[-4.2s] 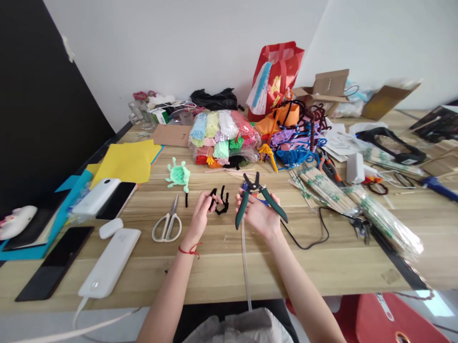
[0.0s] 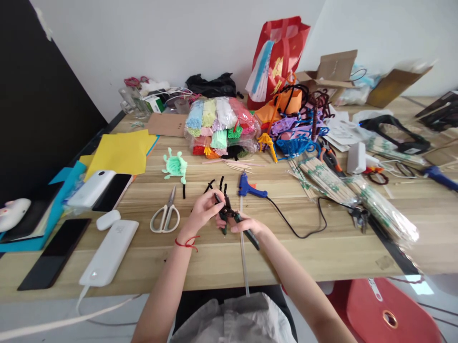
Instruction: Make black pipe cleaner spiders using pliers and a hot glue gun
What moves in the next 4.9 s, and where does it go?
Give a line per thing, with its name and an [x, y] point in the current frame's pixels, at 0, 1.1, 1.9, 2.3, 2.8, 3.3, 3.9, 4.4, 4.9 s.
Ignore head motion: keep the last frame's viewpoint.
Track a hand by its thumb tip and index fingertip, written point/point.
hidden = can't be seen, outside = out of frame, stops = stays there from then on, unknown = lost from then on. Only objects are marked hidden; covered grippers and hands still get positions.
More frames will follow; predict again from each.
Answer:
green-handled pliers: [228, 212] [226, 215] [228, 213] [227, 213] [227, 213] [227, 213] [227, 213] [227, 210] [253, 192]
short black pipe cleaner piece: [218, 200] [215, 202] [217, 202] [216, 201] [215, 202] [215, 202] [215, 202] [217, 199] [211, 184]
left hand: [225, 205]/[223, 204] [224, 206]/[225, 204] [222, 211]/[219, 207] [222, 209]/[221, 205] [222, 208]/[220, 203] [223, 208]/[221, 203] [223, 209]/[221, 204] [223, 207]/[220, 204] [210, 194]/[210, 189]
right hand: [234, 232]/[220, 220] [234, 244]/[218, 228] [236, 237]/[219, 224] [231, 235]/[222, 226] [230, 233]/[223, 226] [230, 233]/[223, 226] [231, 234]/[223, 226] [231, 230]/[221, 222] [255, 212]/[242, 201]

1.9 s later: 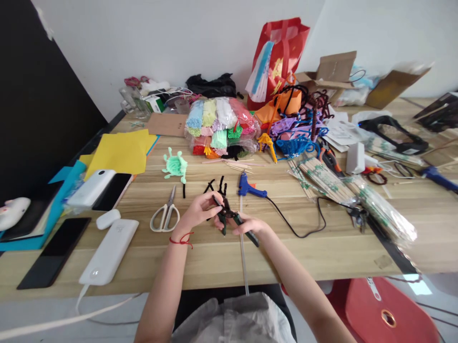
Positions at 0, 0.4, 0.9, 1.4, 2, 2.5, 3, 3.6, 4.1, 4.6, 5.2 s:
green-handled pliers: [228, 212] [227, 212] [227, 212] [227, 212] [227, 212] [227, 209] [253, 191] [280, 183] [277, 188] stops
short black pipe cleaner piece: [217, 201] [216, 201] [215, 201] [215, 201] [215, 201] [217, 198] [211, 184] [191, 188] [182, 182] [223, 202] [231, 200]
left hand: [222, 210]/[219, 206] [222, 209]/[221, 204] [222, 207]/[220, 202] [223, 207]/[221, 203] [223, 208]/[221, 203] [223, 206]/[220, 203] [210, 193]/[210, 189] [197, 187]/[198, 185] [186, 182]/[186, 180] [217, 197]/[210, 198] [236, 221]/[233, 188]
right hand: [236, 236]/[219, 224] [231, 234]/[222, 225] [230, 232]/[223, 225] [230, 232]/[223, 225] [231, 233]/[223, 226] [231, 229]/[221, 221] [255, 211]/[242, 201] [275, 190]/[287, 175] [272, 191]/[282, 182] [231, 205]/[231, 202] [232, 200]/[235, 198]

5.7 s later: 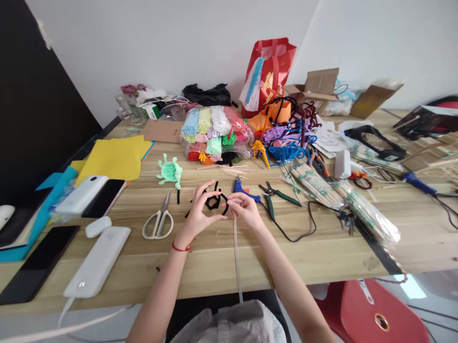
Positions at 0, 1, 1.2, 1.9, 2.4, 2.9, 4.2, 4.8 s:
left hand: [226, 216]/[221, 196] [219, 205]/[218, 203] [209, 198]/[214, 201] [218, 205]/[217, 214] [220, 201]/[217, 209] [216, 199]/[218, 208] [220, 205]/[218, 214] [219, 205]/[217, 215]

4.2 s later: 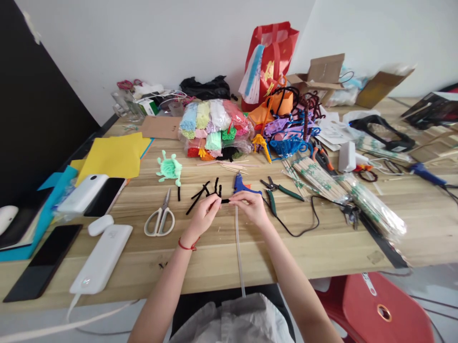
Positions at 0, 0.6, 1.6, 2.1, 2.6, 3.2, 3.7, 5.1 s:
green-handled pliers: [272, 187] [272, 187] [272, 187] [272, 187] [272, 187] [272, 188] [272, 191] [220, 204]
short black pipe cleaner piece: [225, 201] [225, 201] [224, 197] [227, 200] [226, 202] [218, 195] [216, 195] [210, 190]
left hand: [221, 201]/[219, 210] [220, 202]/[218, 211] [221, 201]/[221, 203] [225, 206]/[223, 210] [225, 201]/[224, 205] [215, 195]/[217, 195] [213, 194]/[214, 195] [208, 193]/[210, 191]
right hand: [231, 203]/[230, 203] [231, 202]/[230, 204] [230, 199]/[231, 199] [231, 195]/[229, 197] [234, 198]/[233, 194] [266, 200]/[281, 186] [272, 200]/[283, 188] [224, 222]/[217, 217]

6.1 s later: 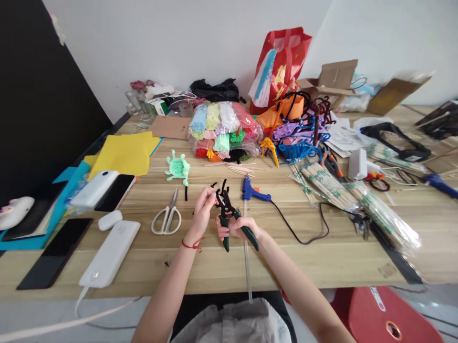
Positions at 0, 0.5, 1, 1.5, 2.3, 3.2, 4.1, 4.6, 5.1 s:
left hand: [216, 195]/[217, 200] [229, 202]/[222, 208] [227, 203]/[222, 209] [226, 204]/[221, 212] [226, 204]/[223, 196] [227, 205]/[226, 204] [226, 211]/[224, 209] [227, 208]/[224, 207] [228, 206]/[223, 208]
right hand: [234, 229]/[219, 224] [238, 222]/[224, 217] [241, 224]/[224, 215] [240, 222]/[225, 220] [239, 227]/[222, 218] [232, 232]/[223, 226] stops

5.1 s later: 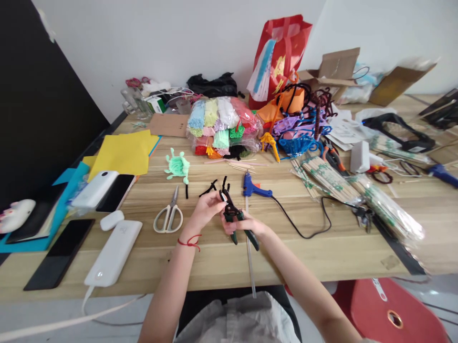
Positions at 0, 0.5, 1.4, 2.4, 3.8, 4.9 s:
green-handled pliers: [231, 210] [231, 208] [230, 208] [260, 192] [288, 190] [288, 190]
short black pipe cleaner piece: [221, 195] [221, 195] [222, 194] [220, 192] [223, 196] [215, 183]
black pipe cleaner spider: [225, 187] [225, 187] [225, 187] [225, 187] [225, 187] [235, 187]
left hand: [229, 203]/[224, 205] [228, 203]/[223, 204] [228, 203]/[223, 205] [219, 194]/[219, 192] [224, 202]/[227, 196] [217, 189]/[216, 184]
right hand: [229, 229]/[223, 220] [229, 227]/[223, 219] [229, 226]/[225, 220] [260, 206]/[249, 194] [238, 203]/[232, 199] [239, 195]/[241, 190]

